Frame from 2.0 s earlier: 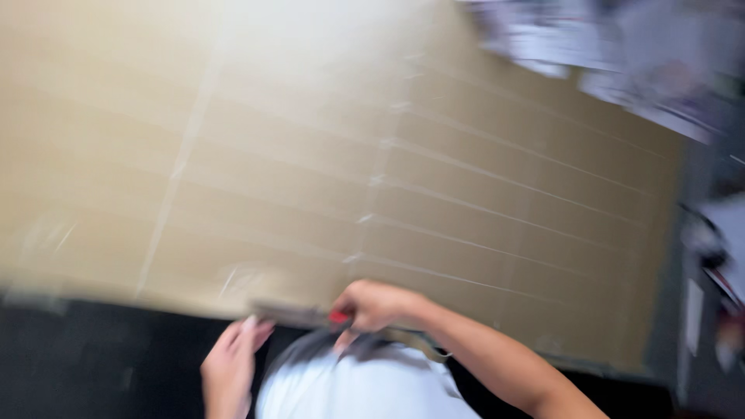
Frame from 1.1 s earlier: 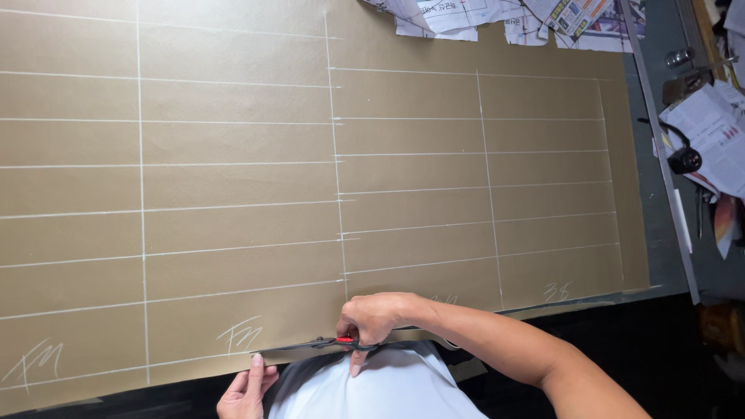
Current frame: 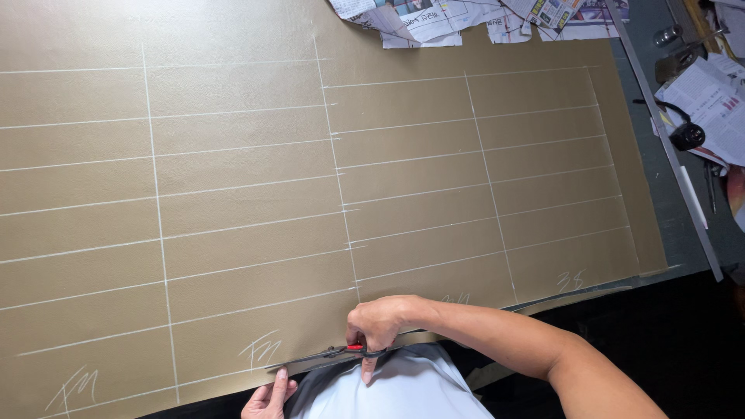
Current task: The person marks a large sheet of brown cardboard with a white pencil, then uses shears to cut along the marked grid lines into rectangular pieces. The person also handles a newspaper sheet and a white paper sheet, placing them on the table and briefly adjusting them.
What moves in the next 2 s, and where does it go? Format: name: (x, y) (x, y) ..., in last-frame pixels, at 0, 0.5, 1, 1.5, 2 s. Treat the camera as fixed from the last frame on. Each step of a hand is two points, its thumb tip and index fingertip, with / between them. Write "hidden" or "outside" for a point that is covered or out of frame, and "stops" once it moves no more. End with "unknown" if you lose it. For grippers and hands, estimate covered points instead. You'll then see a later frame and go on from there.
shears with red and black handles: (333, 351) (331, 347) (321, 340) (314, 343) (300, 342)
long narrow brown strip: (291, 369) (296, 368) (291, 353) (291, 356) (299, 346)
left hand: (284, 374)/(282, 369) (289, 371)/(290, 368) (285, 353)/(293, 356) (286, 356)/(293, 356) (295, 348)/(300, 347)
right hand: (369, 384)/(368, 357) (367, 372)/(366, 346) (351, 371)/(349, 345) (346, 375)/(346, 347) (331, 375)/(338, 346)

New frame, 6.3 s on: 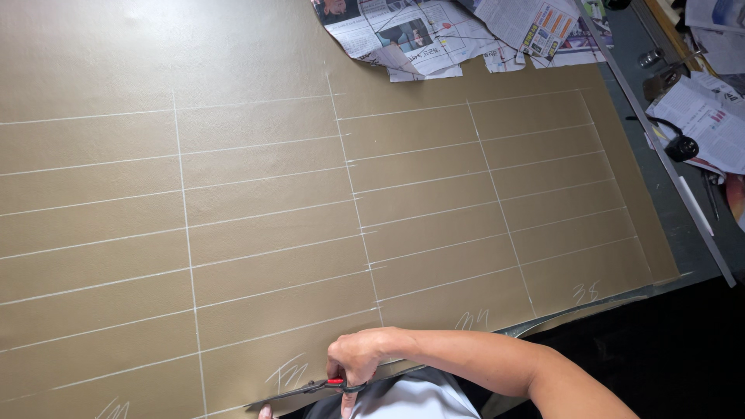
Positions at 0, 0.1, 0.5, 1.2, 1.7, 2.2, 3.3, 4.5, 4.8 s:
shears with red and black handles: (314, 386) (315, 389) (326, 383) (305, 395) (301, 392) (273, 412) outside outside outside
long narrow brown strip: hidden hidden hidden (290, 411) (295, 405) (295, 406) (297, 393) (317, 349) (319, 346)
right hand: (348, 418)/(348, 390) outside/(349, 392) (359, 407)/(357, 377) (346, 410)/(337, 384) (340, 407)/(333, 384) outside/(309, 397) outside outside outside

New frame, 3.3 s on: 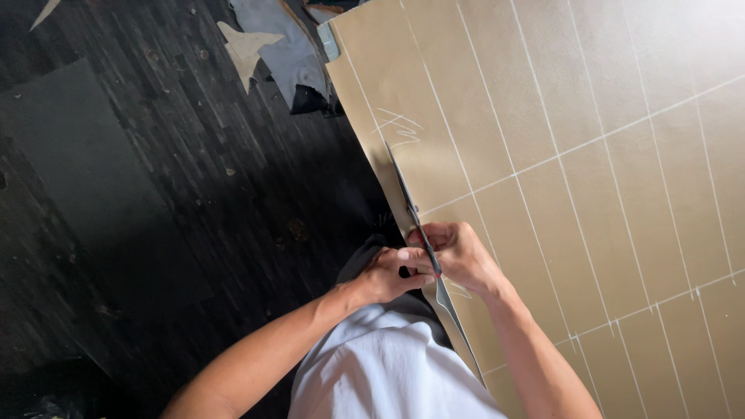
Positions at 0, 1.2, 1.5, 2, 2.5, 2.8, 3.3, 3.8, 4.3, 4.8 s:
shears with red and black handles: (413, 212) (420, 165) (423, 162) (426, 155) (424, 149) (419, 156) (478, 236) (464, 416) (406, 413) (397, 382)
long narrow brown strip: (428, 285) (464, 316) (467, 322) (470, 334) (477, 342) (483, 349) (411, 284) hidden hidden hidden
left hand: (431, 281)/(430, 271) (463, 314)/(442, 315) (467, 321)/(449, 320) (470, 334)/(451, 331) (476, 342)/(463, 338) (479, 348)/(465, 343) (401, 260)/(409, 255) (550, 201)/(577, 193) (497, 362)/(553, 374) (461, 358)/(524, 359)
right hand: (402, 251)/(409, 244) (406, 208)/(416, 210) (406, 202)/(417, 204) (408, 193)/(420, 195) (405, 190)/(419, 192) (402, 194)/(416, 195) (454, 275)/(465, 268) (431, 418)/(429, 415) outside/(374, 406) (374, 373)/(372, 364)

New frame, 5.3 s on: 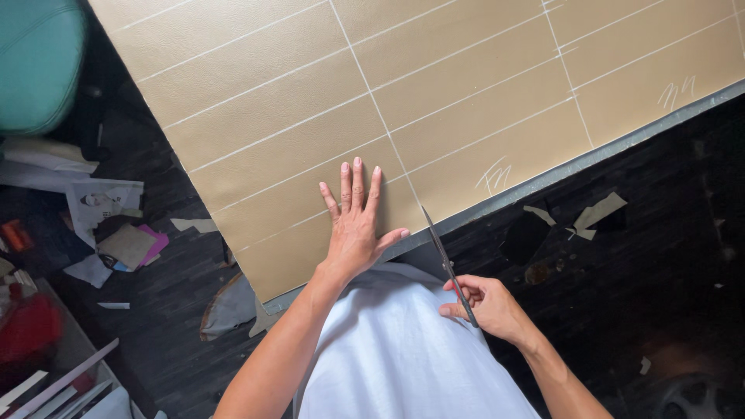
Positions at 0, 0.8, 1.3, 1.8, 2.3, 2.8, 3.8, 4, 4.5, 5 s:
shears with red and black handles: (449, 268) (448, 267) (440, 247) (426, 216) (400, 159) (381, 121) (339, 5) outside outside outside
left hand: (411, 235)/(376, 169) (411, 239)/(377, 173) (410, 242)/(377, 173) (409, 243)/(376, 171) (407, 237)/(375, 167) (406, 234)/(372, 165) (398, 223)/(367, 153) (398, 218)/(367, 148) stops
right hand: (441, 313)/(446, 295) (440, 312)/(445, 297) (430, 293)/(437, 279) (415, 257)/(423, 244) (392, 205)/(404, 203) (371, 157)/(381, 158) (329, 46)/(344, 57) (322, 26)/(337, 39) outside outside

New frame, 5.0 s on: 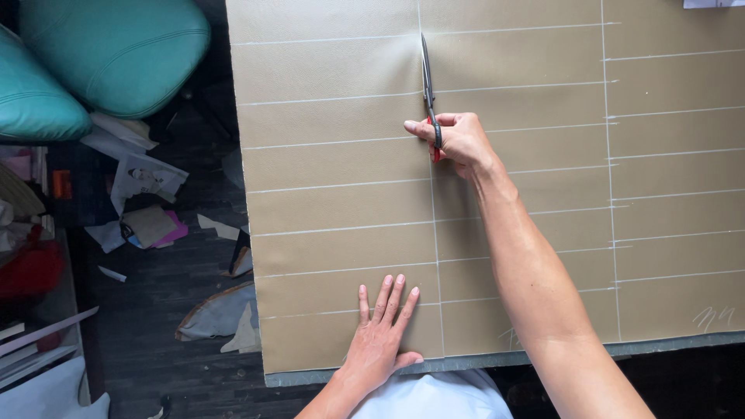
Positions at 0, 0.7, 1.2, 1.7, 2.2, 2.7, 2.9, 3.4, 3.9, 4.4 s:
shears with red and black handles: (430, 99) (431, 99) (489, 215) (621, 403) (641, 394) (638, 389) (636, 384) (634, 385) (633, 364) (627, 334)
left hand: (421, 363)/(414, 289) (423, 362)/(415, 289) (417, 364)/(416, 289) (541, 324)/(530, 266) (618, 343)/(604, 272) (619, 347)/(603, 272) (619, 347)/(603, 272) (617, 346)/(604, 271) (611, 347)/(592, 268) (603, 343)/(586, 266)
right hand: (407, 125)/(419, 134) (410, 122)/(423, 133) (474, 254)/(478, 251) outside outside outside outside outside (624, 415)/(623, 402) (616, 376)/(614, 367)

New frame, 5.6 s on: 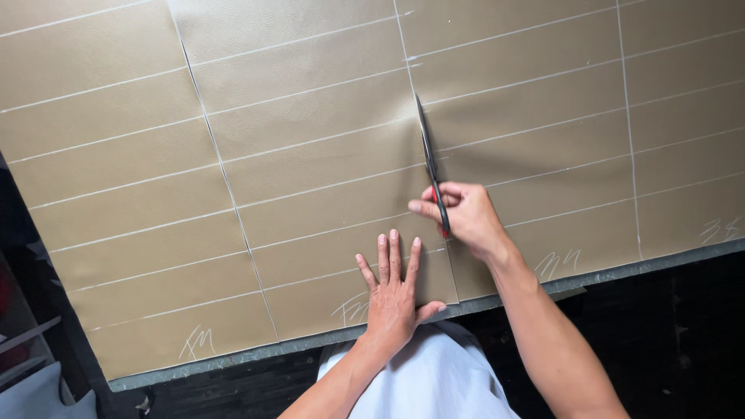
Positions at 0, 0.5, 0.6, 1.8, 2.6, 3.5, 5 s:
shears with red and black handles: (431, 166) (417, 103) (413, 91) (417, 27) (661, 263) (712, 271) (715, 229)
left hand: (445, 309)/(414, 241) (443, 305)/(413, 237) (444, 303)/(413, 235) (447, 307)/(419, 240) (557, 225)/(527, 181) (703, 225)/(672, 161) (707, 225)/(680, 161)
right hand: (414, 208)/(422, 204) (399, 143)/(409, 145) (394, 128)/(404, 132) (397, 63)/(408, 74) (657, 304)/(652, 296) (718, 315)/(708, 303) (716, 266)/(712, 260)

